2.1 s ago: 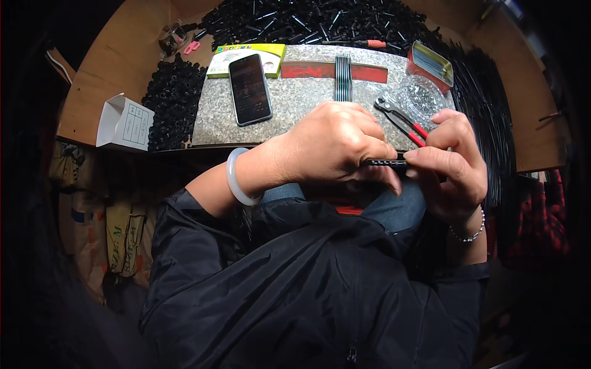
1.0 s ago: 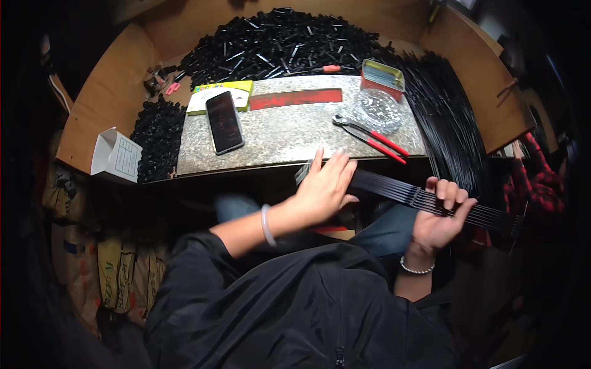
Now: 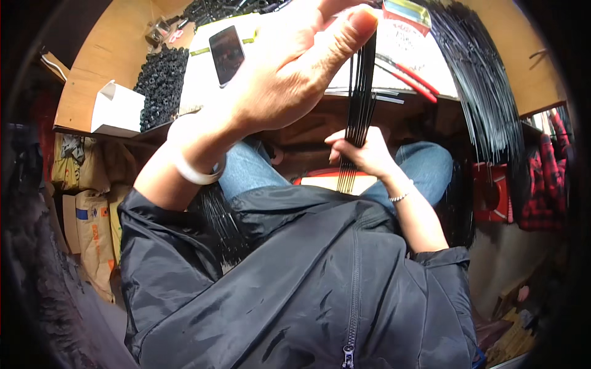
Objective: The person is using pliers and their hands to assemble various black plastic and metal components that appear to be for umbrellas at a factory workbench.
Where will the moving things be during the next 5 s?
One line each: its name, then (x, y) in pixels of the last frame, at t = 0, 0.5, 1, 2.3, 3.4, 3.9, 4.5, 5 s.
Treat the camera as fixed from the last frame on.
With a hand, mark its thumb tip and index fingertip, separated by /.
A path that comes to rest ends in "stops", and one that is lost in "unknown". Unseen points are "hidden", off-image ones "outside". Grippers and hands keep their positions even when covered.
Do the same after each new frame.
bundle of black umbrella ribs: (357, 115) (364, 189) (370, 167) hidden (354, 194) (352, 191) stops
black plastic umbrella runner: hidden hidden hidden outside (312, 88) (311, 90) (305, 102) (316, 102)
small black plastic umbrella notch: hidden hidden hidden hidden (338, 89) (343, 89) (351, 91) (355, 92)
left hand: (366, 66)/outside (400, 94)/(419, 93) outside outside (334, 88)/(345, 94) (343, 92)/(349, 96) (329, 94)/(348, 93) (352, 108)/(355, 94)
right hand: (335, 143)/(329, 142) (371, 106)/(355, 122) (382, 102)/(363, 117) unknown

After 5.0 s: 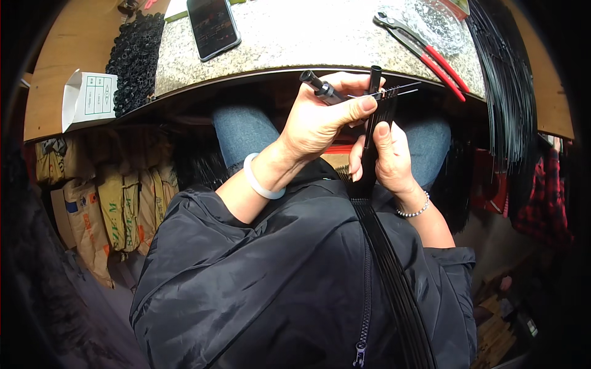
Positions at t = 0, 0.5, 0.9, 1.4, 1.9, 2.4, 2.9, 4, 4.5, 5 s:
bundle of black umbrella ribs: (362, 203) (363, 201) (363, 202) (362, 202) (363, 201) (363, 198) (359, 200) (382, 108) (370, 67) (343, 86)
black plastic umbrella runner: (322, 89) (330, 82) (327, 77) (359, 38) (373, 52) (374, 52) (388, 60) (400, 22) outside (370, 11)
left hand: (371, 103)/(375, 81) (369, 102)/(375, 95) (367, 99)/(369, 93) (365, 27)/(396, 44) (377, 50)/(387, 52) (380, 75)/(385, 79) (382, 112)/(391, 73) (358, 44)/(390, 66) (380, 69)/(365, 12) (367, 51)/(357, 26)
right hand: (384, 123)/(356, 125) (394, 121)/(354, 138) (392, 115)/(349, 152) (385, 117)/(356, 156) (387, 115)/(358, 151) unknown

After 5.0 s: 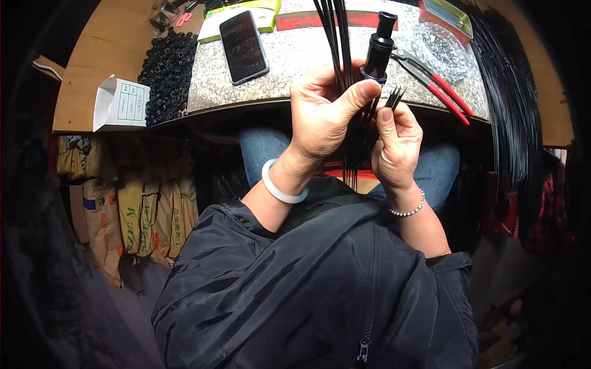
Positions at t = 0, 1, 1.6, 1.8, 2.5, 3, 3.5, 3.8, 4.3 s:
bundle of black umbrella ribs: (356, 115) (351, 120) (354, 118) (352, 119) (349, 127) (352, 124) (343, 110) (329, 103) (334, 107)
black plastic umbrella runner: (379, 50) (362, 49) (359, 46) (356, 47) (351, 54) (356, 57) (331, 38) (326, 49) (342, 60)
left hand: (375, 85)/(368, 64) (362, 86)/(358, 63) (361, 83)/(355, 64) (357, 85)/(352, 64) (357, 91)/(360, 71) (352, 97)/(364, 71) (330, 78)/(357, 46) (369, 86)/(375, 78) (366, 83)/(373, 77)
right hand: (379, 111)/(375, 103) (369, 105)/(366, 99) (368, 102)/(360, 99) (365, 103)/(358, 98) (364, 101)/(360, 99) (368, 96)/(358, 96) (320, 141)/(328, 131) (333, 152)/(359, 94) (362, 115)/(376, 112)

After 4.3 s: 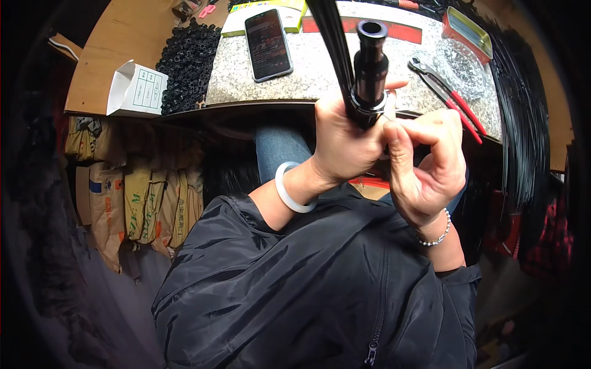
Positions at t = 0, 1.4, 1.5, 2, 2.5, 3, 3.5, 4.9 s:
bundle of black umbrella ribs: (358, 115) (361, 103) (360, 103) (349, 104) (318, 88) (333, 90) (334, 102) (358, 108)
red-handled pliers: (448, 95) (431, 64) (431, 68) (440, 78) (452, 104) (428, 118) (411, 148) (442, 146)
black plastic umbrella runner: (370, 70) (381, 73) (377, 69) (356, 58) (308, 37) (331, 34) (340, 48) (391, 75)
left hand: (391, 96)/(399, 90) (393, 97)/(407, 94) (392, 94)/(400, 97) (381, 88)/(386, 87) (350, 67)/(356, 54) (363, 74)/(368, 61) (370, 84)/(376, 92) (376, 109)/(386, 95)
right hand: (386, 127)/(400, 125) (388, 117)/(394, 109) (389, 117)/(393, 115) (384, 122)/(391, 114) (434, 138)/(441, 126) (453, 147)/(470, 136) (422, 205)/(426, 156) (456, 175)/(477, 183)

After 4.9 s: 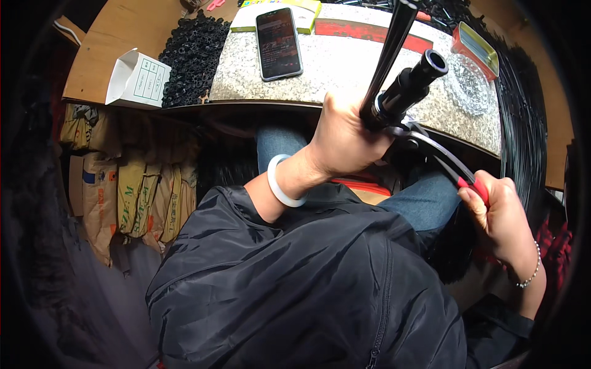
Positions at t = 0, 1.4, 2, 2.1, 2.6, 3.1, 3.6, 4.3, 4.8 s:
bundle of black umbrella ribs: (371, 118) (354, 105) (359, 106) (358, 104) (371, 114) (335, 88) (350, 93) (364, 117) (361, 116)
red-handled pliers: (448, 161) (429, 162) (429, 161) (411, 159) (481, 109) (449, 127) (445, 125) (422, 182) (425, 158)
black plastic umbrella runner: (407, 89) (364, 59) (373, 65) (365, 57) (394, 79) (336, 39) (360, 46) (384, 73) (379, 76)
left hand: (389, 120)/(400, 108) (391, 87)/(399, 81) (400, 89)/(401, 92) (407, 82)/(406, 91) (407, 99)/(404, 104) (372, 63)/(374, 57) (386, 77)/(388, 72) (406, 106)/(414, 95) (399, 107)/(406, 95)
right hand: (459, 190)/(478, 199) (436, 197)/(426, 202) (434, 197)/(439, 208) (403, 196)/(407, 195) (399, 149)/(430, 105) (458, 158)/(462, 139) (461, 156)/(477, 155) (431, 274)/(407, 223) (438, 192)/(449, 149)

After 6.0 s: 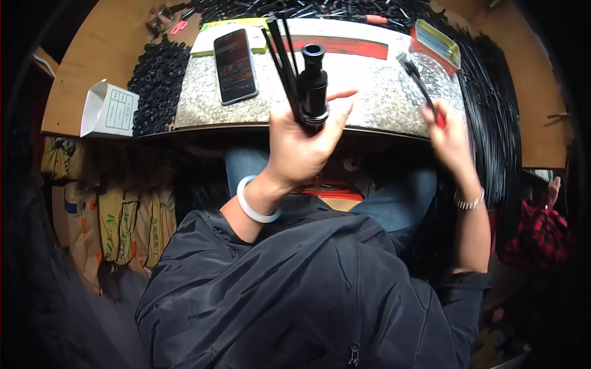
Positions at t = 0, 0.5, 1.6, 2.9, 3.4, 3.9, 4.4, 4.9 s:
bundle of black umbrella ribs: (305, 123) (324, 128) (348, 143) (330, 135) (297, 114) (307, 119) (303, 117) (233, 99)
red-handled pliers: (425, 92) (413, 68) (469, 106) (388, 228) (398, 125) (387, 149) (383, 148) (378, 108)
black plastic umbrella runner: (313, 83) (338, 88) (372, 108) (347, 99) (289, 61) (310, 71) (305, 63) (202, 64)
left hand: (346, 107)/(351, 93) (361, 113)/(368, 102) (387, 132)/(389, 118) (371, 135)/(375, 113) (332, 92)/(340, 74) (341, 107)/(354, 89) (345, 102)/(355, 80) (272, 64)/(282, 39)
right hand: (422, 114)/(428, 116) (428, 82)/(433, 78) (406, 107)/(397, 105) (342, 149)/(364, 137) (396, 166)/(380, 135) (403, 190)/(392, 161) (394, 185)/(398, 183) (395, 137)/(396, 117)

